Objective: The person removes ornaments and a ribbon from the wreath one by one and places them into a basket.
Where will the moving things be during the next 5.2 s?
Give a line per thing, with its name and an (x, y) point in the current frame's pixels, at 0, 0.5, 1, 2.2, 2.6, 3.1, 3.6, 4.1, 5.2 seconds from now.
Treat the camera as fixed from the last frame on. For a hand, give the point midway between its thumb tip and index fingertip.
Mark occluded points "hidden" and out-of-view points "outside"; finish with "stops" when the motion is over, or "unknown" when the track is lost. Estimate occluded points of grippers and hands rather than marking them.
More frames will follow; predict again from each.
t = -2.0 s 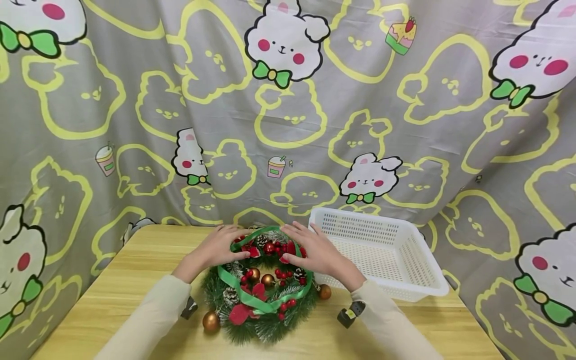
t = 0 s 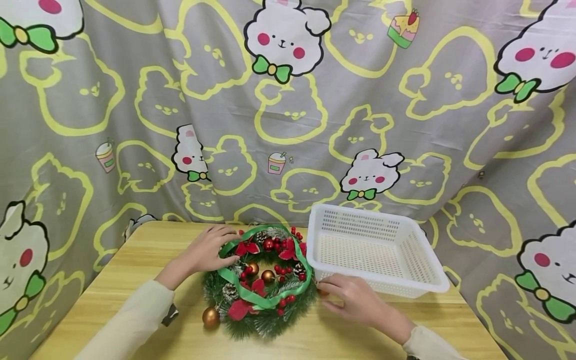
small copper ball ornament: (323, 290) (323, 290) (323, 292) (315, 282) (312, 268) (319, 226) (337, 193) (337, 203) (335, 221)
left hand: (239, 250) (237, 262) stops
right hand: (321, 298) (324, 296) (322, 296) (314, 284) (311, 272) (320, 228) (337, 196) (335, 205) (334, 226)

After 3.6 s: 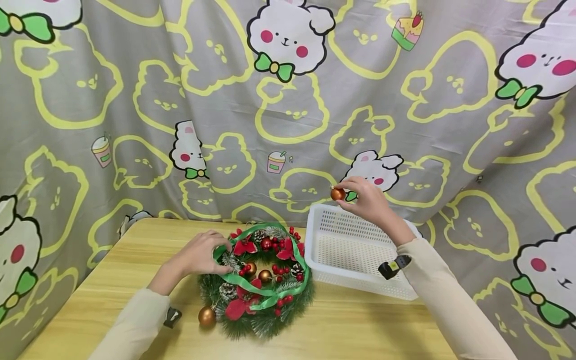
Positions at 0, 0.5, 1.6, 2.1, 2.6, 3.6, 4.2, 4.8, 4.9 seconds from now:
small copper ball ornament: (337, 194) (336, 203) (333, 222) (331, 229) (330, 232) stops
right hand: (337, 197) (334, 205) (333, 227) (332, 232) (333, 236) (328, 221) (295, 220) (218, 288) (210, 301)

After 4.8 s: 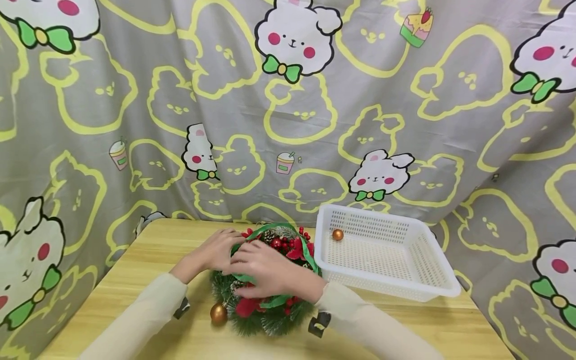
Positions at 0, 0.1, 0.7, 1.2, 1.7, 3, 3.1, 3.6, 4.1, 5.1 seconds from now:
copper ball ornament: (219, 314) (219, 314) (219, 314) (218, 315) (216, 312) (252, 251) (258, 240) (321, 186) (356, 202) (354, 229)
right hand: (229, 286) (220, 299) (213, 324) (213, 321) (212, 314) (248, 254) (256, 242) (320, 189) (358, 203) (355, 233)

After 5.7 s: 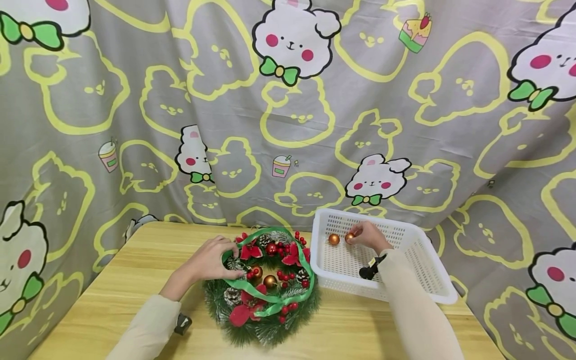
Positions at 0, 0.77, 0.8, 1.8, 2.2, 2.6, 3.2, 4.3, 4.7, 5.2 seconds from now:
shiny red ball ornament: (272, 249) (272, 249) (272, 249) (272, 249) (272, 249) (270, 250) (271, 249) (273, 240) (274, 239) (281, 235)
right hand: (350, 241) (347, 225) (346, 223) (270, 229) (265, 246) (266, 253) (270, 253) (270, 244) (270, 243) (276, 238)

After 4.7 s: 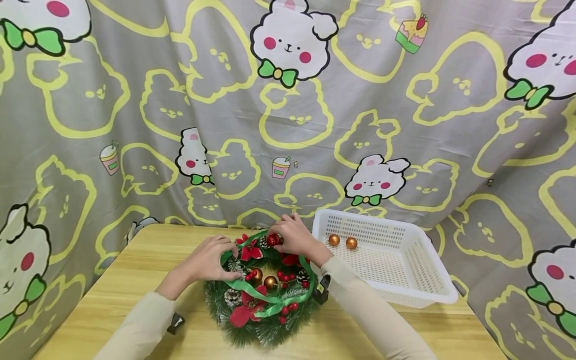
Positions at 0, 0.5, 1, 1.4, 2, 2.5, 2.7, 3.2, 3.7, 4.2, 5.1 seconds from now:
shiny red ball ornament: (274, 240) (280, 235) (272, 230) (276, 228) (299, 212) (332, 209) (344, 214) (360, 226) (365, 233) (363, 240) (363, 245)
right hand: (270, 243) (276, 239) (271, 232) (274, 229) (297, 214) (332, 211) (344, 217) (361, 228) (365, 236) (365, 244) (363, 244)

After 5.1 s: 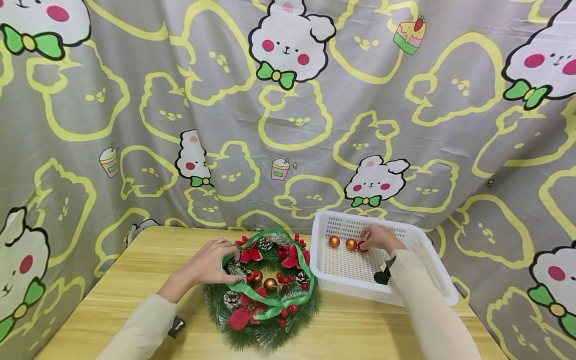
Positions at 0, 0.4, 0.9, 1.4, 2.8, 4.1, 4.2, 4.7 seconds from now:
right hand: (363, 245) (360, 239) (345, 218) (310, 211) (244, 258) (240, 271) stops

